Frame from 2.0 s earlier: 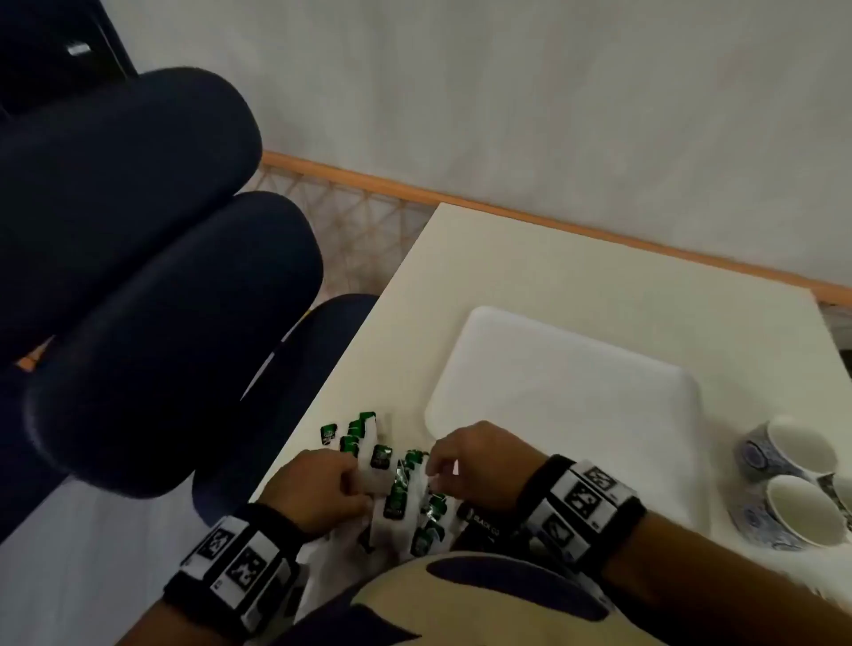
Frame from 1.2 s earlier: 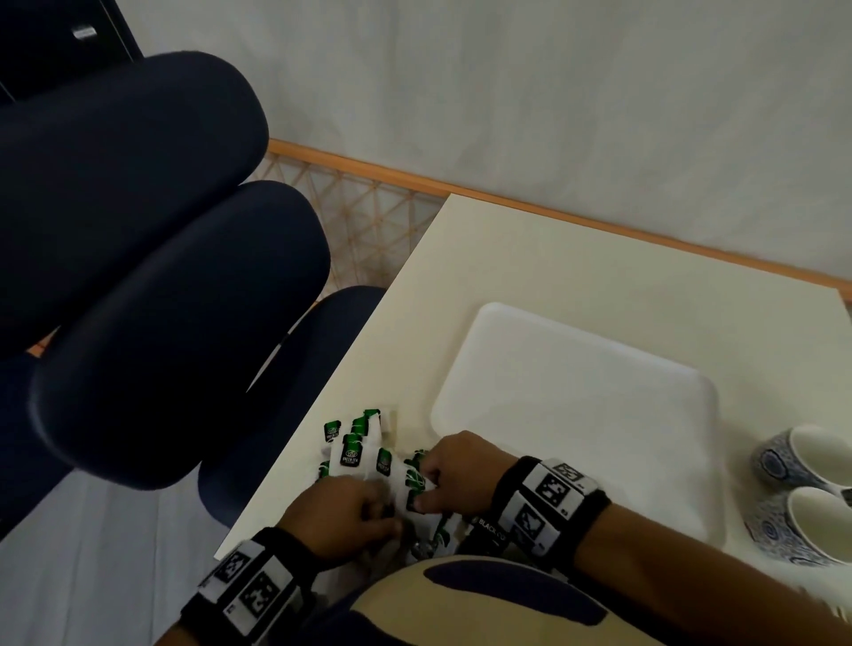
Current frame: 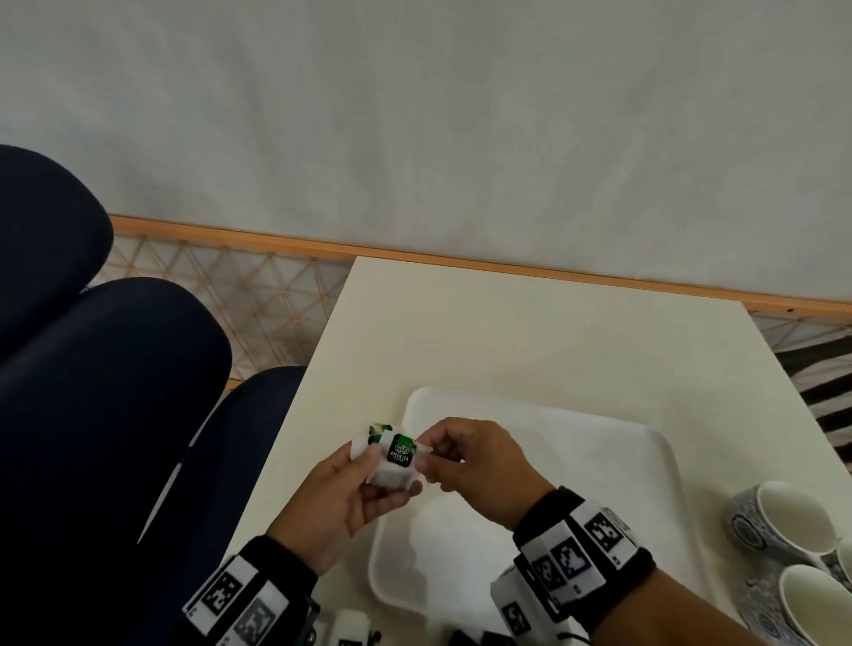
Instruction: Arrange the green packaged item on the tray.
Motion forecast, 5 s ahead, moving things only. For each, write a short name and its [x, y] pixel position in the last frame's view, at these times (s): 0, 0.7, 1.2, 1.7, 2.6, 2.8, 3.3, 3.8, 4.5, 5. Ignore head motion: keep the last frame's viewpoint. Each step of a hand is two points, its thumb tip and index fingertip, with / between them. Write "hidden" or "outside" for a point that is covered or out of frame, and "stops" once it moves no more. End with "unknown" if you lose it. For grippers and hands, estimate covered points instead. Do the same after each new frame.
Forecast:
white tea bag with green tag: [399, 458] [434, 391] [429, 386] [428, 377] [428, 377] [428, 377] [428, 377] [428, 377] hidden hidden
white tea bag with green tag: [374, 444] [353, 467] [361, 465] [377, 442] [392, 429] [426, 403] [429, 394] [430, 384] [430, 384] hidden
white tea bag with green tag: [381, 430] [356, 444] [364, 442] [379, 419] [358, 422] [349, 426] [354, 433] [390, 427] [428, 399] [428, 399]
left hand: [380, 447]/[403, 447] [348, 460]/[358, 471] [356, 465]/[369, 470] [374, 448]/[384, 445] [359, 423]/[363, 434] [346, 427]/[346, 440] [353, 437]/[356, 449] [378, 433]/[391, 433] [363, 442]/[371, 439] [410, 402]/[408, 379]
right hand: [417, 461]/[419, 457] [449, 383]/[450, 391] [444, 378]/[449, 382] [402, 416]/[406, 432] [398, 449]/[410, 455] [431, 416]/[446, 429] [432, 402]/[447, 413] [386, 441]/[405, 452] [423, 403]/[445, 407] [441, 417]/[449, 409]

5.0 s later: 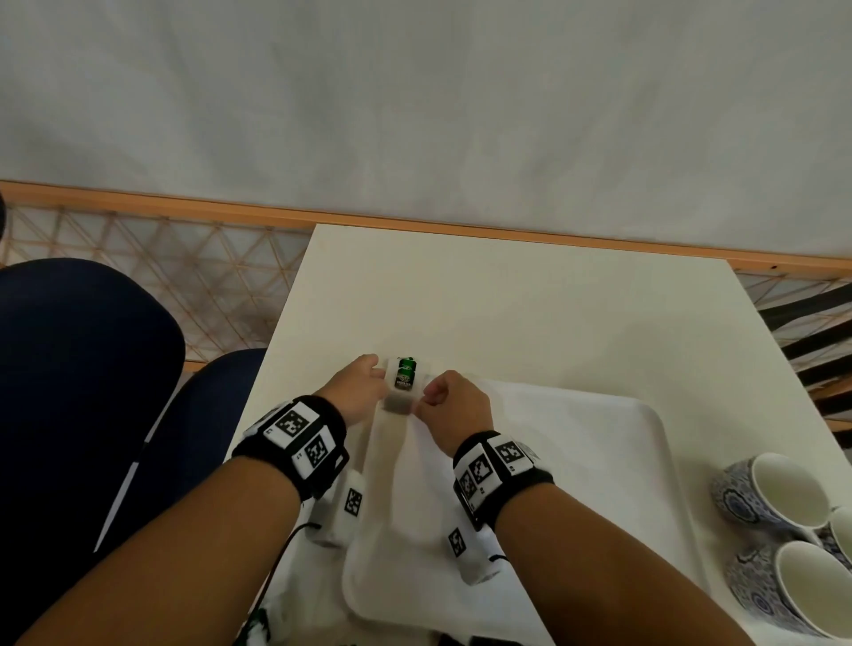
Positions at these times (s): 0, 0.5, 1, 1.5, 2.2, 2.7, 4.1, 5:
white tea bag with green tag: hidden hidden hidden outside outside [320, 491] [395, 395] [399, 387]
white tea bag with green tag: hidden hidden hidden hidden hidden [319, 464] [318, 458] [375, 433]
white tea bag with green tag: hidden hidden hidden hidden hidden [318, 449] [323, 429] [321, 440]
left hand: [382, 389]/[380, 363] [351, 401]/[358, 367] outside outside outside/[277, 608] [344, 503]/[342, 473] [314, 448]/[330, 454] [311, 430]/[296, 464]
right hand: [417, 404]/[427, 395] [415, 408]/[416, 401] outside/[293, 620] outside [245, 643]/[258, 642] [338, 501]/[360, 477] [406, 402]/[421, 394] [381, 435]/[395, 444]

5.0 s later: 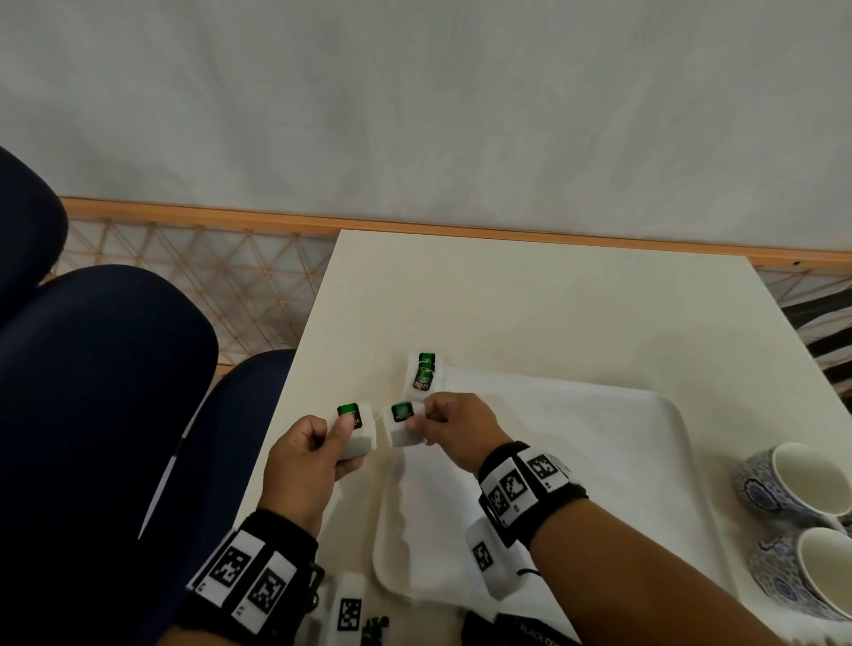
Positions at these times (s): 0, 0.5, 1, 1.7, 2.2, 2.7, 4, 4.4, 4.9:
white tea bag with green tag: [402, 421] [419, 398] [418, 395] [418, 389] hidden hidden hidden hidden hidden
white tea bag with green tag: [353, 426] [349, 426] [347, 430] [387, 428] [417, 400] stops
white tea bag with green tag: hidden hidden hidden hidden hidden hidden [274, 640] [289, 629] [357, 493]
left hand: [343, 417]/[330, 447] [342, 420]/[333, 445] [338, 426]/[329, 449] [378, 425]/[386, 430] [353, 432]/[359, 429] [335, 441]/[340, 438] outside/[250, 645] outside/[298, 572] [352, 504]/[361, 477]
right hand: [407, 423]/[420, 433] [421, 405]/[445, 416] [409, 415]/[445, 390] [393, 435]/[421, 448] [425, 400]/[442, 416] [407, 416]/[442, 396] outside/[286, 625] [292, 637]/[294, 611] [342, 523]/[370, 483]

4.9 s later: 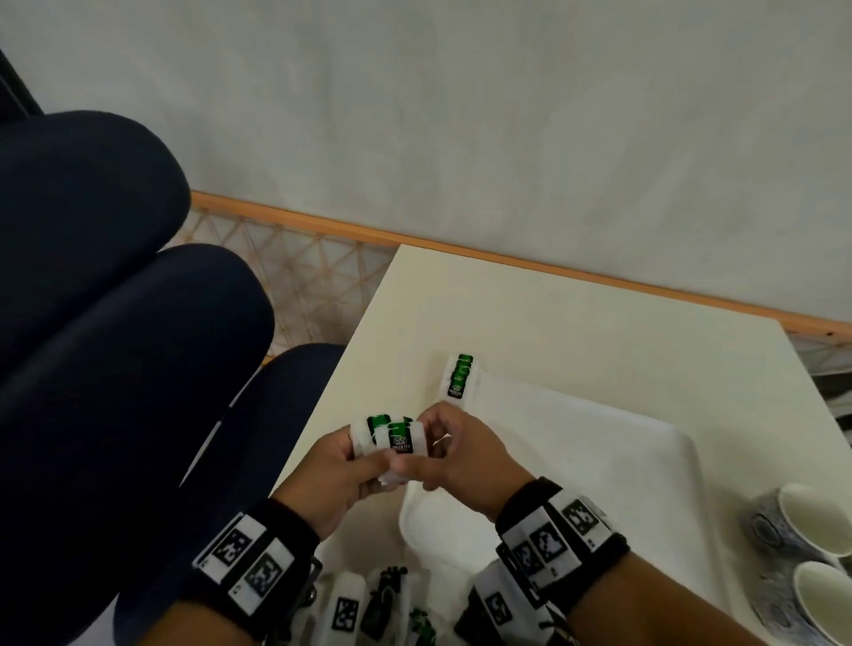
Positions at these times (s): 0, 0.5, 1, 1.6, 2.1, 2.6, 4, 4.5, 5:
white tea bag with green tag: [402, 445] [409, 433] [414, 441] [462, 403] [453, 396] [453, 392] [453, 392] hidden hidden
white tea bag with green tag: hidden hidden [410, 418] [383, 425] [385, 426] [414, 449] [448, 419] [449, 403] [452, 405]
white tea bag with green tag: [373, 430] [377, 414] [385, 410] [351, 410] [355, 409] [370, 407] [364, 413] [362, 414] [372, 412]
left hand: [395, 456]/[403, 438] [409, 452]/[409, 415] [400, 420]/[409, 414] [374, 431]/[374, 407] [375, 429]/[377, 405] [388, 432]/[389, 412] [380, 430]/[380, 414] [378, 431]/[380, 414] [388, 429]/[392, 413]
right hand: [390, 463]/[414, 438] [422, 435]/[435, 425] [413, 436]/[423, 433] [465, 397]/[469, 400] [450, 399]/[470, 400] [446, 411]/[472, 398] [457, 405]/[459, 413] [454, 402]/[470, 407] [440, 425]/[470, 401]

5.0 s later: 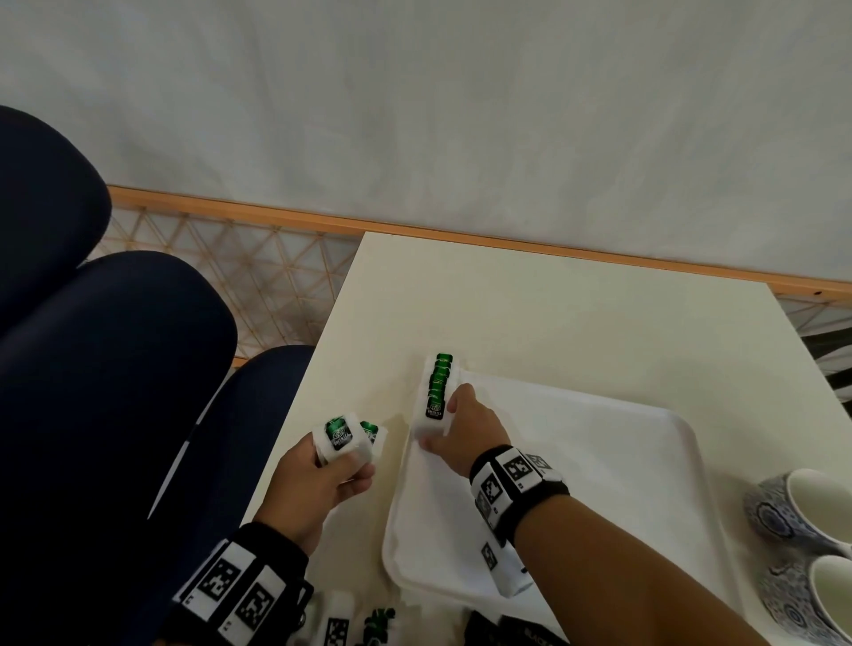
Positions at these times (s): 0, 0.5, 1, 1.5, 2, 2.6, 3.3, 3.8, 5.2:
white tea bag with green tag: [341, 438] [386, 439] [433, 439] [430, 424] [431, 411] [431, 411] hidden hidden hidden
white tea bag with green tag: [371, 434] [368, 430] [371, 444] [369, 445] [382, 439] [428, 436] [429, 419] stops
white tea bag with green tag: hidden [350, 443] [336, 437] [333, 439] [347, 433] [339, 440] [397, 453] [410, 467] [429, 445]
white tea bag with green tag: hidden hidden hidden hidden hidden hidden [370, 449] [373, 457] [348, 450]
left hand: [362, 454]/[365, 436] [396, 463]/[387, 438] [356, 443]/[359, 434] [354, 445]/[358, 436] [368, 438]/[378, 433] [345, 440]/[360, 439] [405, 460]/[401, 456] [392, 468]/[395, 458] [356, 452]/[368, 464]
right hand: [421, 437]/[452, 408] [388, 447]/[402, 449] [441, 435]/[449, 450] [424, 431]/[453, 422] [392, 431]/[400, 440] [432, 427]/[453, 442] [390, 452]/[392, 441] [403, 470]/[408, 478] [410, 463]/[443, 440]

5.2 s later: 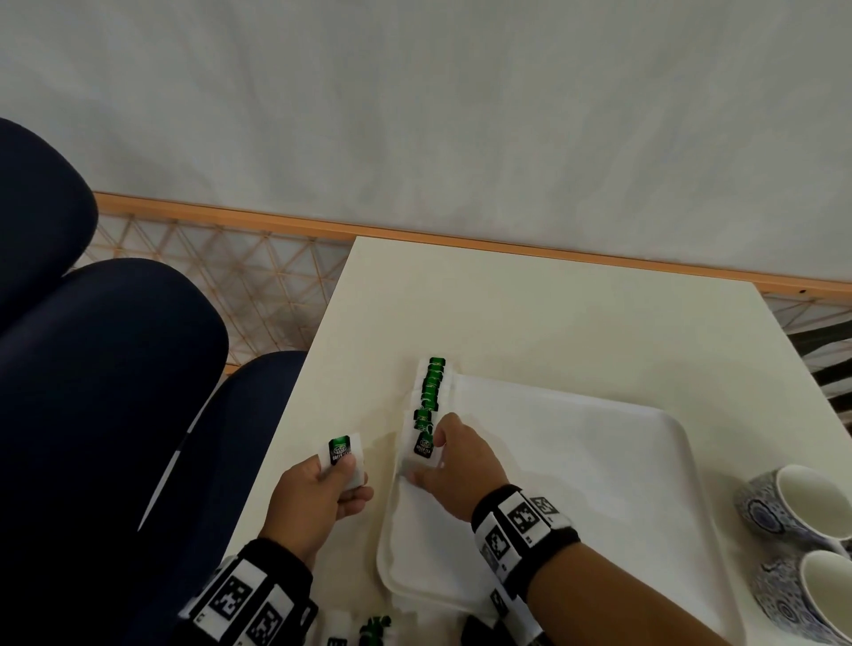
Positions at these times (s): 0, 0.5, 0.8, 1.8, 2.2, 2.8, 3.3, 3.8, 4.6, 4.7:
white tea bag with green tag: [422, 450] [423, 431] [423, 431] hidden hidden hidden hidden hidden hidden hidden
white tea bag with green tag: [341, 457] [368, 461] [408, 466] [423, 447] stops
white tea bag with green tag: hidden hidden hidden hidden outside outside outside [336, 635] [361, 523] [362, 529]
bunch of green-tagged tea bags: hidden hidden hidden hidden [369, 644] outside outside [352, 604] [358, 482] [349, 484]
left hand: [349, 459]/[361, 470] [376, 473]/[387, 475] [387, 491]/[392, 495] [348, 486]/[356, 480] [320, 506]/[329, 504] outside outside outside/[369, 580] [332, 472]/[382, 475] [347, 478]/[373, 477]
right hand: [404, 468]/[437, 444] [394, 446]/[411, 454] [413, 462]/[425, 476] [414, 471]/[441, 445] [399, 487]/[425, 459] outside/[387, 634] outside [345, 625]/[336, 576] [372, 507]/[382, 514] [374, 515]/[383, 517]

